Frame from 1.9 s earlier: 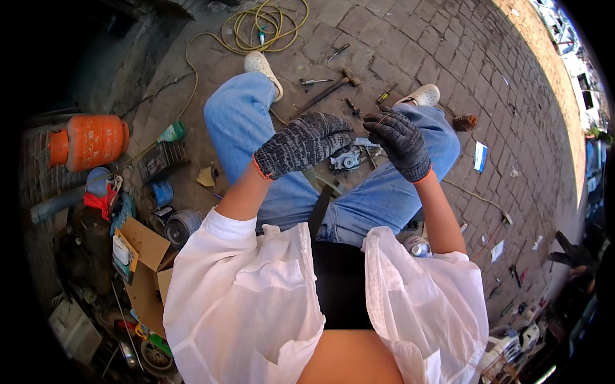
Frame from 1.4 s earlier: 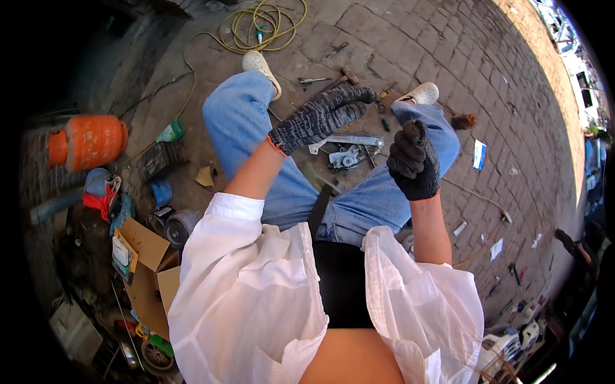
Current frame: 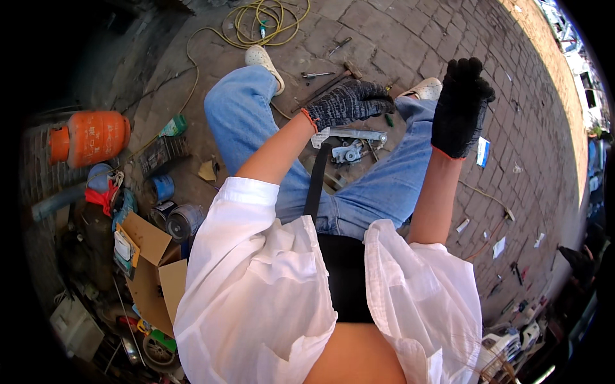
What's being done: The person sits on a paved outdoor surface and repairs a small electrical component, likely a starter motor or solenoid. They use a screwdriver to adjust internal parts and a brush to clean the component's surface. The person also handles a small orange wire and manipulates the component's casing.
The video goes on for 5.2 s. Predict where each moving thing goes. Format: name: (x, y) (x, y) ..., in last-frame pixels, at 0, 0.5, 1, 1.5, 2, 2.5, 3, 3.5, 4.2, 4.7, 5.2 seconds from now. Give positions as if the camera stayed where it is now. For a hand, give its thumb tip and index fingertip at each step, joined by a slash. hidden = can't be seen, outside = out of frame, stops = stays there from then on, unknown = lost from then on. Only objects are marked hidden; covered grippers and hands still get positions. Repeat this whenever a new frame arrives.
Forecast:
coil of thin copper wire: (465, 79) (412, 120) (441, 103) (470, 93) (408, 111) (472, 90) (440, 115) (412, 106) (420, 98) (449, 106) (435, 123)
left hand: (380, 109)/(388, 105) (367, 94)/(375, 89) (359, 106)/(362, 106) (355, 121)/(360, 119) (359, 65)/(369, 61) (371, 110)/(379, 110) (359, 102)/(365, 97) (351, 89)/(358, 87) (358, 120)/(367, 116) (360, 115)/(371, 111) (355, 99)/(365, 97)
right hand: (477, 93)/(469, 82) (430, 116)/(425, 120) (458, 102)/(460, 103) (479, 103)/(473, 93) (407, 122)/(403, 116) (472, 93)/(467, 85) (451, 119)/(453, 124) (398, 115)/(401, 108) (420, 114)/(414, 95) (469, 109)/(466, 100) (451, 122)/(447, 136)

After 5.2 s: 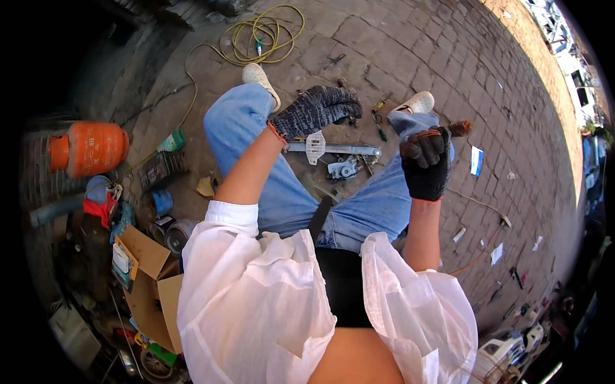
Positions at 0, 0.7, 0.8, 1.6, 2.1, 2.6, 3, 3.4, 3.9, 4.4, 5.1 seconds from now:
coil of thin copper wire: (424, 135) (420, 125) (424, 119) (396, 134) (394, 130) (386, 134) (385, 138) (380, 140) hidden hidden hidden
left hand: (347, 116)/(356, 114) (336, 125)/(347, 121) (341, 131)/(350, 127) (366, 116)/(370, 105) (369, 151)/(375, 138) (374, 149)/(381, 126) (369, 154)/(371, 135) (369, 151)/(363, 134) (361, 170)/(360, 157) (335, 115)/(332, 113) (317, 112)/(317, 112)
right hand: (439, 133)/(435, 147) (443, 124)/(439, 141) (449, 119)/(446, 137) (419, 128)/(417, 144) (415, 130)/(405, 122) (401, 129)/(386, 118) (399, 132)/(389, 122) (390, 143)/(383, 137) (369, 151)/(361, 152) (358, 135)/(356, 137) (325, 104)/(322, 104)

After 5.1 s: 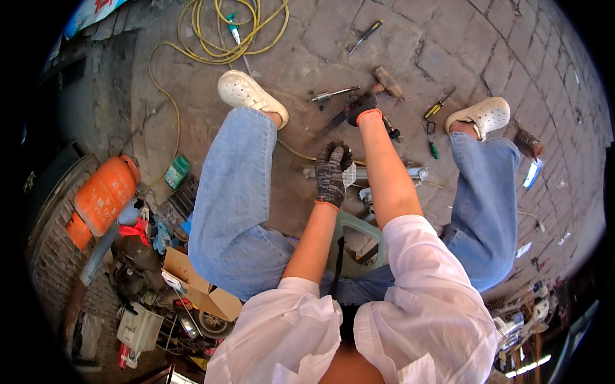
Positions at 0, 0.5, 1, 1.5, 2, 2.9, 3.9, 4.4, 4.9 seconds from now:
small motor armature with shaft: (390, 129) (390, 129) (387, 123) hidden hidden (365, 343) outside (331, 379) (346, 370)
coil of thin copper wire: hidden hidden hidden hidden (381, 331) (399, 365) (373, 327) (362, 347) (363, 349)
left hand: (340, 148)/(340, 144) (339, 149)/(340, 146) (337, 146)/(337, 142) (370, 187)/(372, 170) (362, 260)/(365, 246) (378, 328)/(384, 316) (339, 358)/(345, 350) (337, 342)/(345, 335) (350, 344)/(374, 331)
right hand: (354, 92)/(349, 93) (377, 98)/(359, 96) (366, 93)/(361, 95) (366, 253)/(357, 250) (402, 331)/(382, 324) (399, 368)/(395, 359) (368, 332)/(370, 327) (362, 353)/(360, 343) (367, 352)/(363, 346)

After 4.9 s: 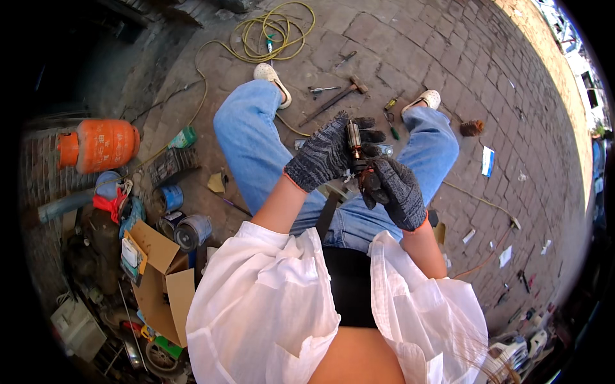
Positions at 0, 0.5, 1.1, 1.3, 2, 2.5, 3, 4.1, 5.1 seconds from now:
small motor armature with shaft: (356, 144) (363, 150) (360, 150) (353, 166) (354, 137) (351, 138) (367, 143) (358, 133) (340, 117)
coil of thin copper wire: (366, 174) (394, 180) (417, 167) (433, 155) (454, 151) (406, 164) (478, 130) (401, 113) (410, 144)
left hand: (353, 125)/(370, 122) (367, 155)/(375, 129) (365, 156)/(373, 141) (350, 175)/(358, 150) (360, 137)/(358, 122) (349, 124)/(351, 110) (362, 126)/(380, 132) (352, 116)/(367, 112) (339, 112)/(358, 110)
right hand: (372, 181)/(365, 167) (396, 190)/(393, 170) (436, 159)/(424, 167) (457, 138)/(449, 152) (474, 146)/(463, 154) (411, 174)/(416, 145) (495, 129)/(486, 132) (390, 141)/(384, 124) (426, 137)/(419, 147)

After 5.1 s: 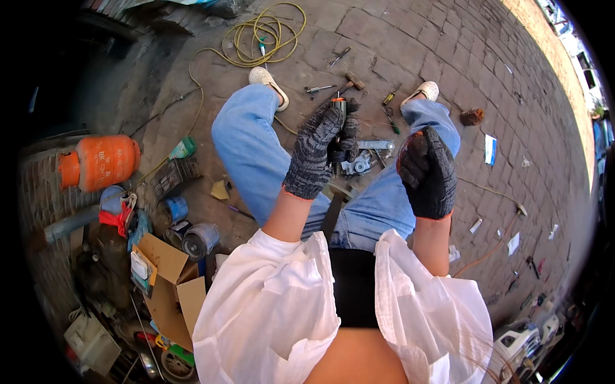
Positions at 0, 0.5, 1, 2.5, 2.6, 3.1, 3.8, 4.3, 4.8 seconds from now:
small motor armature with shaft: (338, 120) (330, 127) (319, 120) (353, 122) (363, 137) (360, 151) (310, 124) (334, 135) (308, 159)
coil of thin copper wire: (410, 144) (354, 198) (471, 141) (566, 194) (566, 202) (589, 201) (591, 185) hidden (598, 174)
left hand: (337, 115)/(356, 112) (326, 110)/(335, 109) (314, 115)/(327, 112) (352, 119)/(354, 115) (360, 127)/(360, 125) (364, 160)/(364, 145) (305, 119)/(323, 112) (333, 138)/(335, 124) (296, 170)/(318, 156)
right hand: (426, 135)/(420, 147) (356, 197)/(355, 195) (494, 139)/(486, 135) (569, 222)/(572, 204) (579, 227)/(582, 211) (600, 223)/(595, 224) (600, 207)/(593, 219) unknown

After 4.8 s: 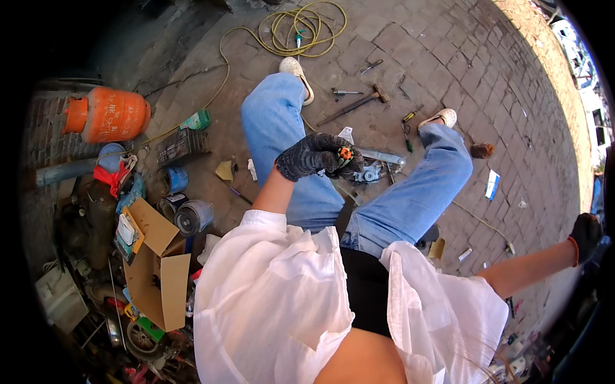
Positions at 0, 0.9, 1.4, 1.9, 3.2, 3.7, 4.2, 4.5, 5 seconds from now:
small motor armature with shaft: (345, 155) (273, 135) (223, 126) (219, 80) (316, 135) (311, 122) (356, 147) (372, 162) (379, 168)
coil of thin copper wire: (592, 223) (522, 190) (491, 153) (415, 213) (530, 148) (442, 177) (387, 178) (421, 185) (435, 176)
left hand: (333, 162)/(353, 154) (262, 129)/(292, 127) (211, 130)/(231, 121) (211, 63)/(227, 59) (311, 124)/(323, 128) (310, 112)/(325, 112) (358, 138)/(368, 141) (371, 152)/(383, 148) (380, 156)/(397, 154)
right hand: (599, 227)/(597, 231) (528, 190)/(529, 191) (479, 160)/(480, 150) (423, 214)/(417, 219) (540, 159)/(540, 139) (488, 186)/(455, 167) (384, 189)/(387, 178) (444, 185)/(423, 190) (465, 185)/(443, 189)

